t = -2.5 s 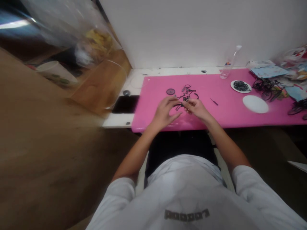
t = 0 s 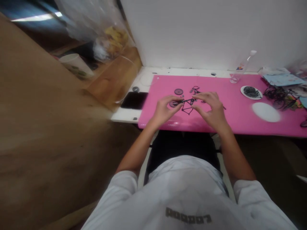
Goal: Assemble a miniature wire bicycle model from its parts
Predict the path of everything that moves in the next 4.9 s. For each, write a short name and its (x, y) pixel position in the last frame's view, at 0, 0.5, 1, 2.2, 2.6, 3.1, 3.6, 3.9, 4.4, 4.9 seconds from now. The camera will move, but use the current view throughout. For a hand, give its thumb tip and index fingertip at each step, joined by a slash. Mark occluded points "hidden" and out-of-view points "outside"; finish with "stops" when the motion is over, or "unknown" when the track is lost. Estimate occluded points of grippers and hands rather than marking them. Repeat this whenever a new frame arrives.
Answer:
black miniature bicycle frame: (187, 106) (185, 109) (186, 109) (179, 106) (179, 106) (178, 105) (179, 104) (180, 104) stops
black oblong bicycle chain piece: (192, 101) (192, 101) (192, 101) (191, 104) (191, 105) (191, 105) (192, 106) stops
left hand: (184, 104)/(183, 100) (188, 108)/(188, 102) (190, 109)/(187, 100) (180, 100)/(177, 97) (177, 96)/(174, 96) (176, 96)/(174, 96) (175, 96)/(173, 96) (175, 97)/(173, 97) (173, 99)/(172, 99) (173, 100)/(173, 100)
right hand: (191, 105)/(190, 98) (187, 109)/(186, 105) (187, 108)/(188, 108) (189, 111)/(187, 111) (190, 110)/(189, 107) (193, 108)/(190, 106) (191, 108)/(193, 103) (189, 110)/(190, 104) stops

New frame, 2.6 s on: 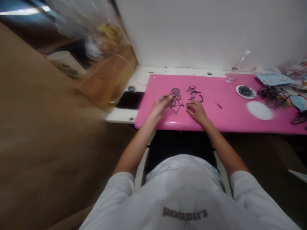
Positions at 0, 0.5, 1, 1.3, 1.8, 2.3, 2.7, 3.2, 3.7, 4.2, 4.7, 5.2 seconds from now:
left hand: (174, 95)/(171, 96) (173, 95)/(171, 96) (172, 96)/(170, 95) (172, 97)/(170, 96) (170, 99)/(169, 99) stops
right hand: (187, 109)/(186, 107) (190, 107)/(187, 105) (188, 107)/(190, 102) (186, 109)/(188, 104) (187, 109)/(187, 104) (188, 109)/(187, 104) (188, 108)/(188, 102) (193, 106)/(191, 103) (195, 104)/(194, 106) (195, 104)/(194, 104) stops

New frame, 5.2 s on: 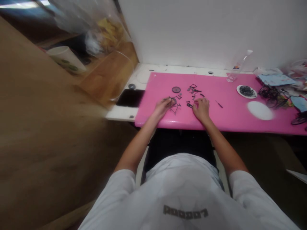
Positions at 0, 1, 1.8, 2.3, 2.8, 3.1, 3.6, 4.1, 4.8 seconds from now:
black miniature bicycle frame: (175, 106) (175, 107) (175, 107) (176, 107) (182, 107) (184, 107) (185, 108) (187, 110) (187, 109)
left hand: (172, 99)/(170, 98) (172, 99)/(171, 98) (173, 99)/(171, 98) (174, 100)/(172, 98) (183, 101)/(179, 98) (185, 102)/(181, 98) stops
right hand: (194, 105)/(194, 102) (193, 93)/(193, 89) (192, 89)/(189, 89) (191, 99)/(192, 96) (190, 100)/(191, 96) (190, 101)/(191, 96) (191, 101)/(191, 96) (193, 99)/(190, 98) (194, 99)/(190, 97)

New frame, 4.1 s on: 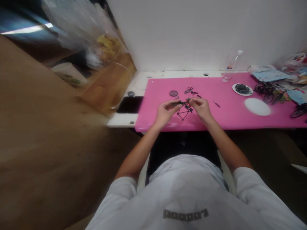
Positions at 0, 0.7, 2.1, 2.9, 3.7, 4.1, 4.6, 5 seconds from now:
right hand: (188, 100)/(186, 100) (189, 100)/(186, 99) (189, 99)/(186, 99) (188, 99)/(185, 98) (188, 100)/(186, 101) (188, 100)/(186, 102) (186, 102)/(186, 106) (185, 103)/(185, 105)

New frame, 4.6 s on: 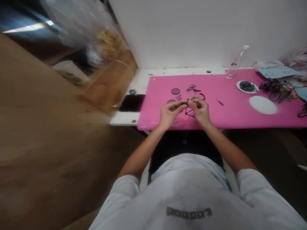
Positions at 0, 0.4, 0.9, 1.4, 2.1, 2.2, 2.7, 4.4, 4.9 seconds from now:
black miniature bicycle frame: (189, 109) (190, 109) (186, 104) (187, 103) (187, 103) (187, 103) (188, 104) (184, 95) (182, 95)
left hand: (188, 105)/(185, 102) (187, 105)/(185, 101) (181, 100)/(179, 98) (184, 104)/(181, 98) (181, 100)/(182, 99) (181, 99)/(182, 101) (182, 102)/(183, 100) (175, 99)/(173, 95) (174, 99)/(171, 95)
right hand: (189, 101)/(189, 104) (188, 102)/(188, 104) (187, 101)/(188, 98) stops

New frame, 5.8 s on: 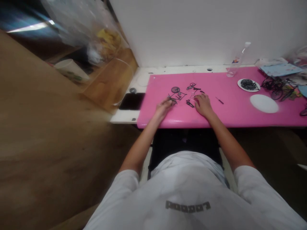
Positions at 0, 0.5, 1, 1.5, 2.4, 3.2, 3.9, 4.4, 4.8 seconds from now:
black miniature bicycle frame: (178, 97) (177, 97) (176, 98) (177, 98) (178, 99) (178, 99) (179, 97) (180, 95) (185, 105)
left hand: (173, 100)/(170, 98) (174, 102)/(171, 99) (173, 101)/(171, 98) (173, 101)/(171, 99) (174, 101)/(171, 98) (174, 101)/(171, 98) (174, 100)/(171, 98) (176, 100)/(172, 92) (185, 106)/(181, 95)
right hand: (195, 102)/(193, 98) (196, 102)/(193, 99) (196, 102)/(194, 98) (196, 102)/(195, 97) (192, 92)/(191, 90) (190, 90)/(189, 94) (192, 86)/(190, 89) (199, 87)/(195, 89) (186, 99)/(185, 97)

